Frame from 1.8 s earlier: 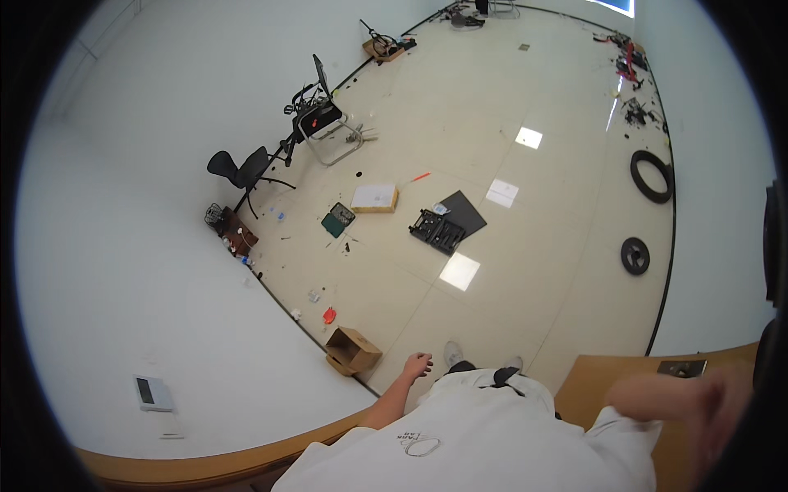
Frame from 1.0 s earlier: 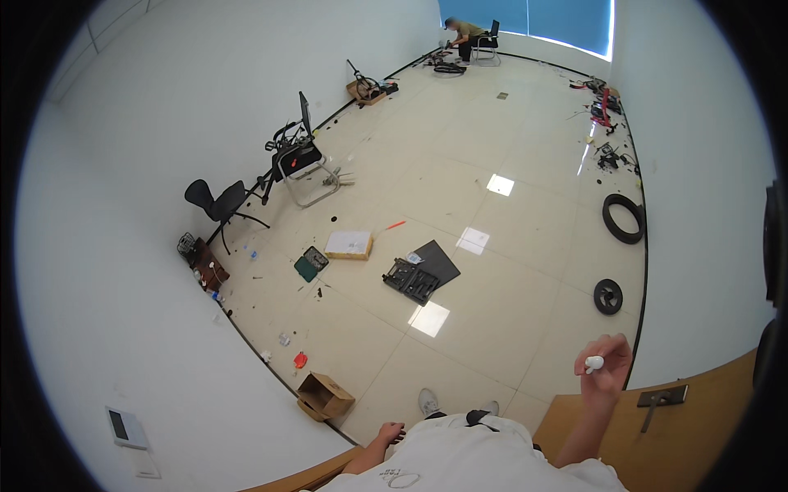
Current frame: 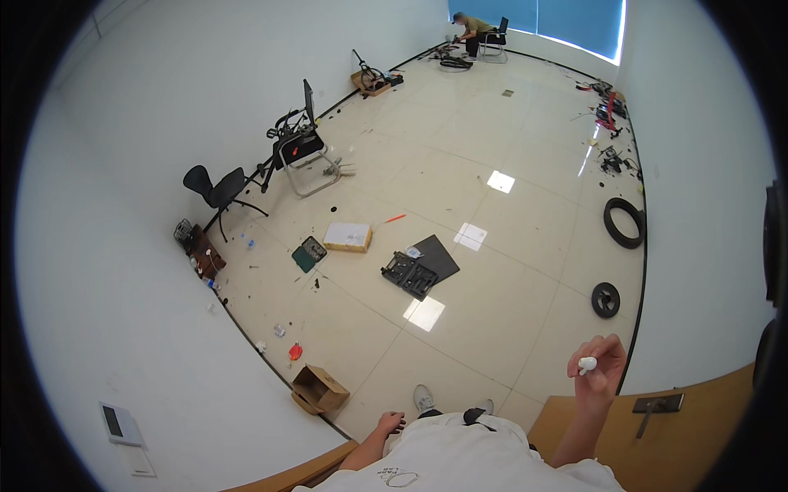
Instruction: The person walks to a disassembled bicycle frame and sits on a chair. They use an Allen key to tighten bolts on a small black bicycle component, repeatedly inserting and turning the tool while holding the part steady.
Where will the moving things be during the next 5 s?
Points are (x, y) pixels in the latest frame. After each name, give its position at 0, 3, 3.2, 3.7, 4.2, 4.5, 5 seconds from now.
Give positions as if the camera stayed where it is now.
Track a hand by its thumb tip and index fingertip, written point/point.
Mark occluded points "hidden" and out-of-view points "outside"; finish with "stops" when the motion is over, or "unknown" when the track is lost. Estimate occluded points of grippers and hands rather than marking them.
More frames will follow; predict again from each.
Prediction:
left hand: (404, 413)/(403, 416) (419, 364)/(425, 369) (475, 369)/(478, 370) (279, 319)/(286, 320) (264, 303)/(269, 303) (241, 282)/(244, 283) (197, 156)/(198, 158)
right hand: (588, 368)/(595, 358) (511, 72)/(507, 74) (390, 175)/(391, 177) (388, 221)/(392, 224) (290, 204)/(293, 209) (294, 198)/(296, 202) (271, 186)/(271, 189)

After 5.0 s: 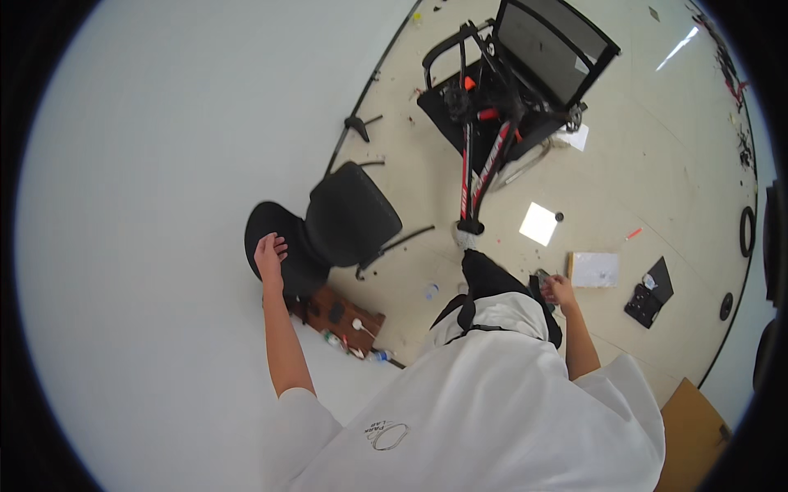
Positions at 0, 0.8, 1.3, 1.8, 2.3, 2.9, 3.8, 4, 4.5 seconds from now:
left hand: (280, 237)/(286, 239) (418, 139)/(415, 141) (439, 118)/(435, 117) (438, 131)/(434, 133) (442, 112)/(436, 112) (455, 105)/(448, 100) (438, 104)/(439, 106) stops
right hand: (549, 278)/(546, 281) (459, 251)/(456, 251) (421, 172)/(422, 170) (444, 129)/(447, 130) (450, 114)/(445, 121) (458, 118)/(451, 120) (444, 112)/(444, 114) stops

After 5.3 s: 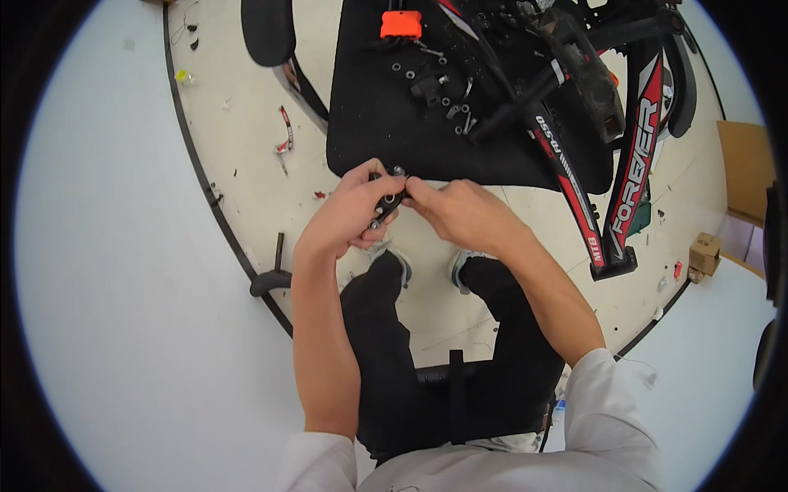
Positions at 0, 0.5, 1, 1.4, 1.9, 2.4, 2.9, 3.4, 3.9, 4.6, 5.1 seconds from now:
L-shaped Allen key: (412, 194) (470, 170) (431, 183) (466, 156) (419, 172) (413, 153) (429, 171) (480, 191) (497, 186) (466, 183) (426, 221)
black bicycle brake caliper: (388, 199) (398, 181) (400, 147) (396, 174) (374, 143) (357, 143) (372, 160) (400, 175) (407, 200) (400, 203) (397, 161)
left hand: (405, 171)/(390, 183) (425, 175)/(401, 164) (430, 133)/(424, 128) (433, 157)/(430, 165) (403, 117)/(407, 129) (356, 104)/(371, 111) (381, 122)/(391, 130) (423, 140)/(428, 146) (451, 199)/(447, 203) (435, 206)/(429, 219) (414, 153)/(418, 165)
right hand: (416, 197)/(424, 185) (488, 146)/(490, 156) (437, 230)/(428, 215) (477, 153)/(462, 134) (452, 177)/(436, 159) (526, 113)/(470, 111) (479, 171)/(478, 124) (500, 188)/(498, 167) (530, 153)/(511, 151) (479, 186)/(459, 176) (467, 233)/(427, 193)

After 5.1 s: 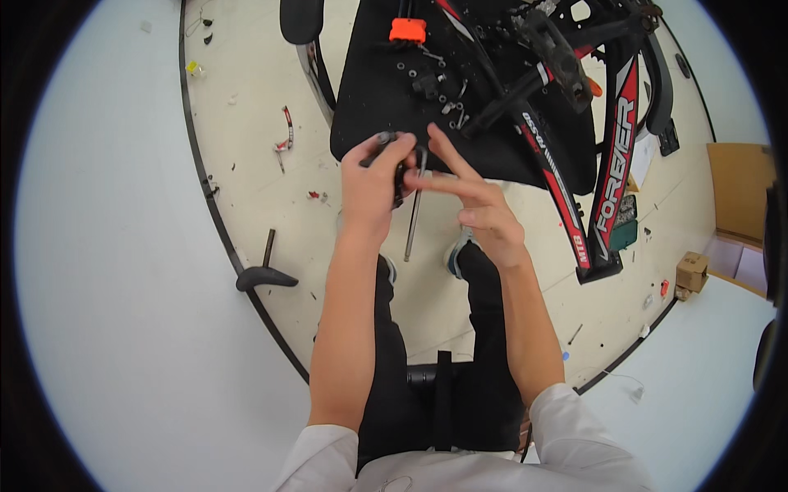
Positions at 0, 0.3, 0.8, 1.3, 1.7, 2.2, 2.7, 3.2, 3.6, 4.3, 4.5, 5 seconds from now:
L-shaped Allen key: (416, 200) (447, 163) (437, 224) (495, 171) (442, 201) (485, 172) (430, 161) (429, 184) (477, 163) (485, 159) (466, 191) (498, 202)
black bicycle brake caliper: (389, 162) (397, 173) (402, 180) (431, 193) (398, 159) (422, 186) (384, 172) (384, 155) (415, 175) (414, 183) (412, 168) (424, 201)
left hand: (407, 144)/(410, 155) (423, 156)/(425, 165) (430, 155)/(431, 164) (462, 191)/(456, 196) (421, 148)/(423, 155) (441, 176)/(433, 182) (415, 153)/(415, 160) (413, 137)/(415, 145) (445, 165)/(441, 173) (446, 180)/(443, 185) (441, 167)/(437, 167) (450, 211)/(442, 210)
right hand: (454, 212)/(418, 175) (468, 172)/(439, 159) (500, 175)/(441, 180) (512, 159)/(507, 128) (495, 213)/(435, 183) (496, 158)/(461, 141) (459, 192)/(432, 159) (485, 175)/(427, 174) (521, 162)/(450, 158) (506, 169)/(465, 142) (487, 196)/(446, 169) (496, 167)/(488, 156)

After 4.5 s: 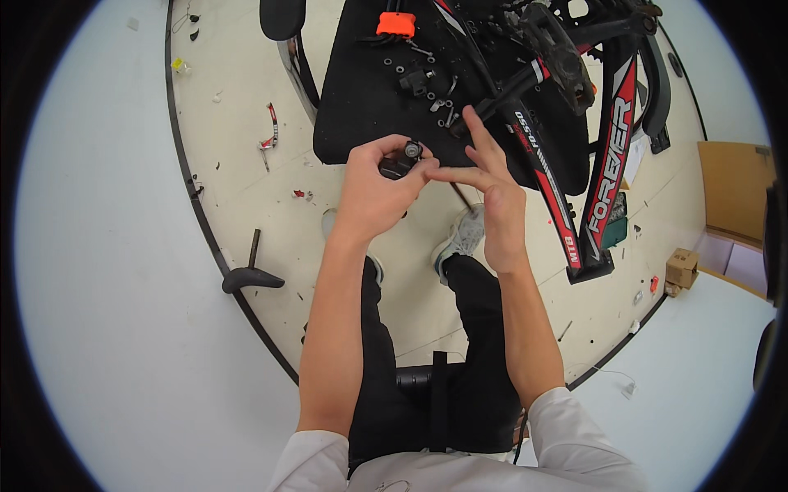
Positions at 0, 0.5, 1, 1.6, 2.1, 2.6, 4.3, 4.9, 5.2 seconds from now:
L-shaped Allen key: (458, 189) (491, 200) (445, 186) (479, 160) (425, 199) (387, 208) (422, 201) (399, 223) (410, 222)
black bicycle brake caliper: (401, 164) (414, 199) (401, 176) (410, 179) (378, 173) (358, 159) (377, 168) (394, 170) (387, 173)
left hand: (432, 163)/(427, 162) (441, 209)/(433, 208) (436, 175)/(427, 179) (443, 179)/(433, 184) (418, 162)/(410, 169) (401, 151)/(396, 156) (415, 157)/(409, 168) (426, 163)/(425, 161) (421, 164)/(418, 166)
right hand: (482, 195)/(438, 165) (490, 164)/(481, 151) (462, 207)/(426, 195) (510, 164)/(456, 150) (476, 162)/(428, 182) (454, 220)/(401, 218) (443, 232)/(414, 191) (451, 250)/(397, 220) (436, 221)/(414, 195)

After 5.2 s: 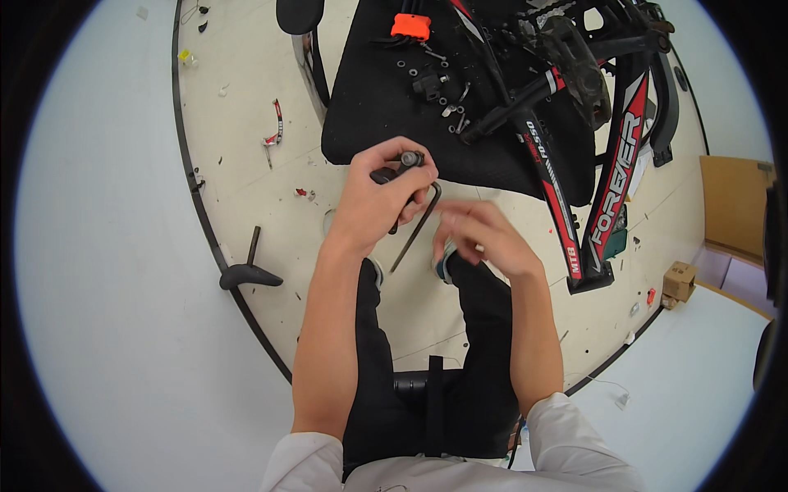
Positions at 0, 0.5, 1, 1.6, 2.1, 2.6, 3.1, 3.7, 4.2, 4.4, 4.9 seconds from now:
L-shaped Allen key: (417, 226) (443, 194) (430, 171) (443, 187) (449, 183) (480, 184) (465, 175) (467, 195) (481, 180) (427, 180) (467, 170)
black bicycle brake caliper: (398, 176) (390, 180) (388, 174) (396, 190) (400, 187) (438, 207) (441, 190) (427, 203) (424, 191) (382, 176) (402, 188)
left hand: (432, 169)/(429, 171) (428, 173)/(424, 175) (377, 123)/(403, 155) (391, 132)/(422, 169) (401, 128)/(423, 164) (471, 200)/(460, 205) (466, 171)/(466, 188) (446, 192)/(437, 216) (450, 170)/(436, 204) (402, 151)/(399, 180) (436, 160)/(434, 193)
right hand: (445, 227)/(421, 200) (449, 213)/(427, 184) (442, 180)/(448, 178) (444, 193)/(457, 205) (463, 176)/(469, 202) (488, 159)/(475, 158) (472, 160)/(463, 157) (493, 148)/(479, 131) (507, 143)/(488, 140) (491, 178)/(446, 195) (506, 140)/(443, 154)

